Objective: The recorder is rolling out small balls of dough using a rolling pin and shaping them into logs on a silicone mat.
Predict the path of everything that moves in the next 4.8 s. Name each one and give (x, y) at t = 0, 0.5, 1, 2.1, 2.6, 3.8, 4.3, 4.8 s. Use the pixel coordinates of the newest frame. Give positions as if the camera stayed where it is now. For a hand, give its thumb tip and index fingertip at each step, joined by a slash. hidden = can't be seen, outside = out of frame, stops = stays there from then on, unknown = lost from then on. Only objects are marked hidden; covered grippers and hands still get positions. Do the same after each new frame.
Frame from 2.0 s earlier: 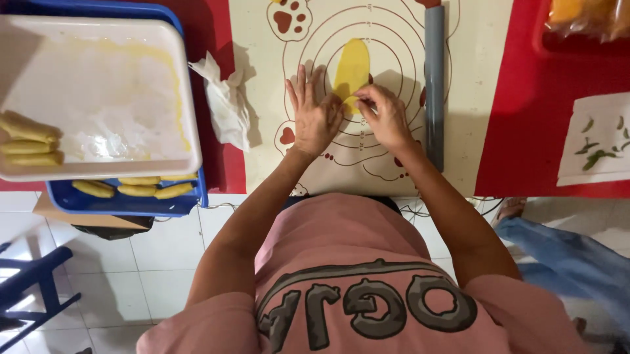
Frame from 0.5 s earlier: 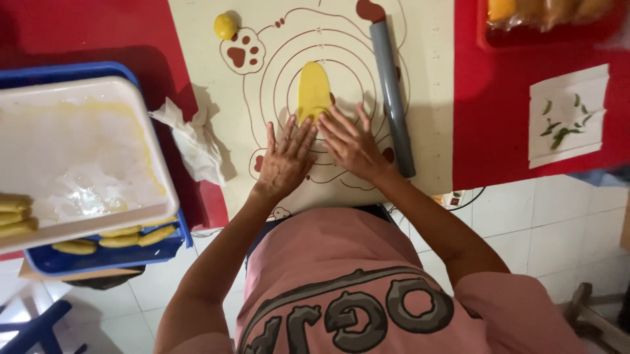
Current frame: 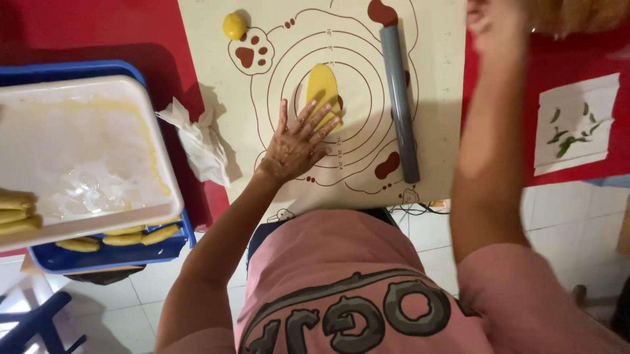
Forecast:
left hand: (333, 150)/(338, 117) (331, 149)/(338, 118) (332, 133)/(331, 100) (326, 127)/(320, 97) (324, 126)/(322, 98) (319, 113)/(306, 111) (312, 85)/(301, 77) (314, 79)/(304, 71)
right hand: outside outside (407, 12)/(399, 8) (331, 117)/(333, 106) (333, 120)/(334, 116) (327, 125)/(326, 114) (326, 69)/(318, 53) (325, 69)/(325, 66)

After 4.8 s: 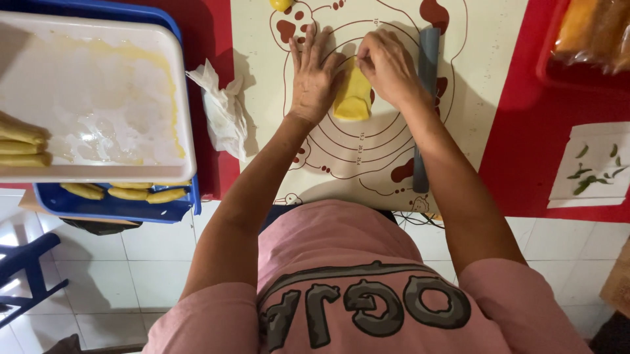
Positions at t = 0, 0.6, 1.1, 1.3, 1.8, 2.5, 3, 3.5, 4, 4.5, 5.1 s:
yellow dough sheet / log: (353, 91) (353, 95) (356, 99) (357, 100) (356, 99) (356, 98) (356, 93) (357, 92) (356, 85) (358, 73) (329, 95)
left hand: (347, 68)/(339, 58) (355, 65)/(351, 58) (352, 89)/(357, 86) (345, 92)/(358, 84) (354, 113)/(357, 83) (341, 110)/(348, 98) (343, 99)/(337, 96) (347, 105)/(344, 97) (351, 86)/(341, 77) (348, 67)/(341, 60) (324, 111)/(316, 92)
right hand: (362, 59)/(364, 57) (358, 64)/(362, 60) (365, 89)/(364, 85) (364, 94)/(362, 88) (362, 110)/(362, 88) (358, 118)/(360, 111) (366, 104)/(364, 102) (360, 107)/(361, 98) (365, 89)/(365, 83) (368, 72)/(364, 55) (330, 95)/(327, 85)

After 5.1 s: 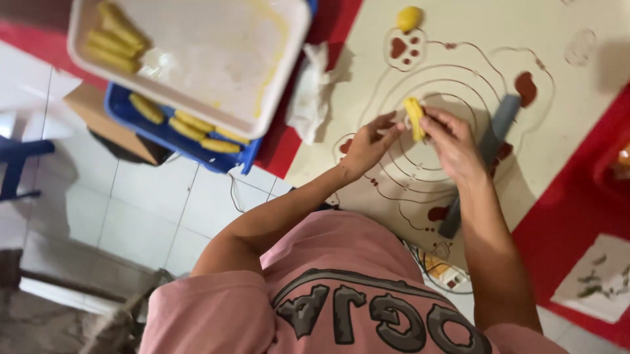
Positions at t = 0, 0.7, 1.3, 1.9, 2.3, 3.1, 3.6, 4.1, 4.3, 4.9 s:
yellow dough sheet / log: (414, 119) (252, 129) outside (102, 5) hidden hidden hidden hidden hidden (78, 39)
yellow dough log: (121, 27) (121, 27) (121, 27) (116, 24) (100, 28) (111, 37) stops
left hand: (403, 130)/(398, 112) (258, 137)/(259, 126) (180, 184)/(172, 174) (195, 173)/(191, 162) (194, 173)/(192, 164) (206, 193)/(205, 184) (208, 206)/(209, 198) (207, 207)/(208, 200) (209, 214)/(211, 208) (239, 268)/(235, 264)
right hand: (419, 119)/(418, 109) (252, 140)/(253, 119) outside (100, 18)/(120, 8) (101, 24)/outside (148, 23)/(141, 10) (141, 29)/(138, 16) (116, 17)/(118, 2) (96, 20)/(100, 12) outside

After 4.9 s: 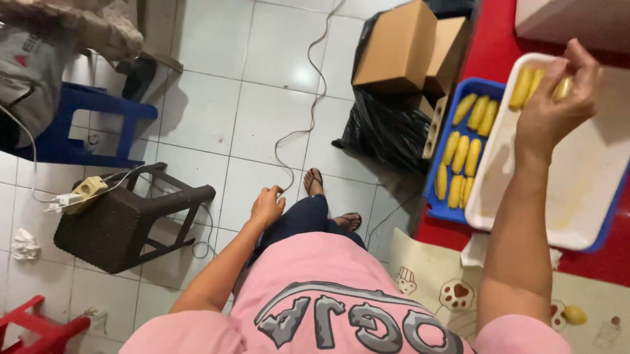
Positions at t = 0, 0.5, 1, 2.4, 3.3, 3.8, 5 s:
left hand: (282, 199)/(280, 192) (243, 184)/(240, 181) (244, 168)/(241, 169) (207, 27)/(208, 39) outside/(177, 0) outside (244, 33)/(249, 47)
right hand: (562, 60)/(573, 44) (368, 71)/(367, 58) outside outside outside outside outside

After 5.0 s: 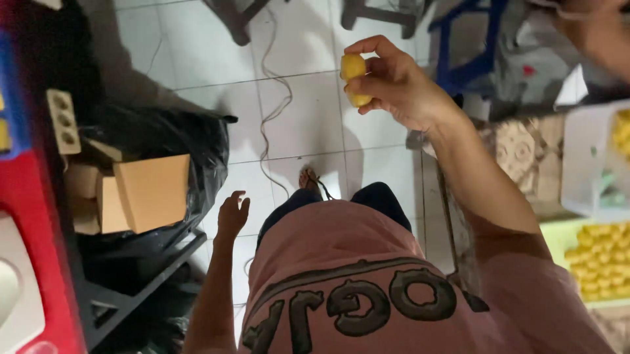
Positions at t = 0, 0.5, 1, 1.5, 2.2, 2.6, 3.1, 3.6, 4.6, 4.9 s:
yellow dough ball: (353, 67) outside outside outside outside outside outside outside outside outside
yellow dough ball: (359, 94) (151, 14) outside outside outside outside outside outside outside outside
left hand: (247, 201)/(244, 193) (231, 192)/(222, 187) (110, 132)/(98, 128) outside outside outside outside outside outside outside
right hand: (353, 87)/(347, 53) (143, 9)/outside outside outside outside outside outside outside outside outside

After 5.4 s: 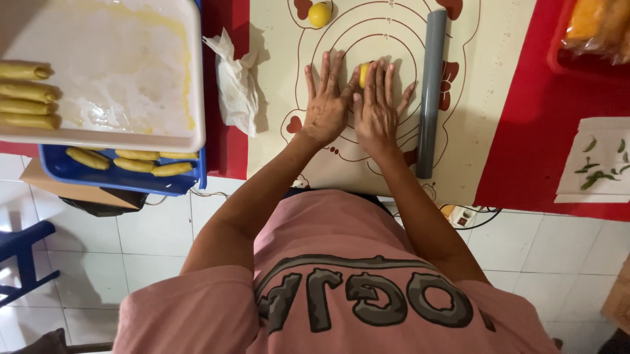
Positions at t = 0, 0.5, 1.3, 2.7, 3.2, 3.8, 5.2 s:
gray rolling pin: (431, 94) (431, 94) (431, 94) (382, 59) (385, 72) (378, 91) (390, 63)
left hand: (352, 97)/(359, 67) (358, 99)/(364, 64) (348, 102)/(358, 71) (283, 111)/(310, 70) (338, 58)/(356, 21) (331, 110)/(346, 63) (371, 50)/(365, 9)
right hand: (357, 96)/(372, 63) (361, 100)/(373, 63) (360, 108)/(367, 70) (396, 89)/(400, 64) (390, 83)/(389, 57) (381, 112)/(379, 81) (396, 76)/(397, 39)

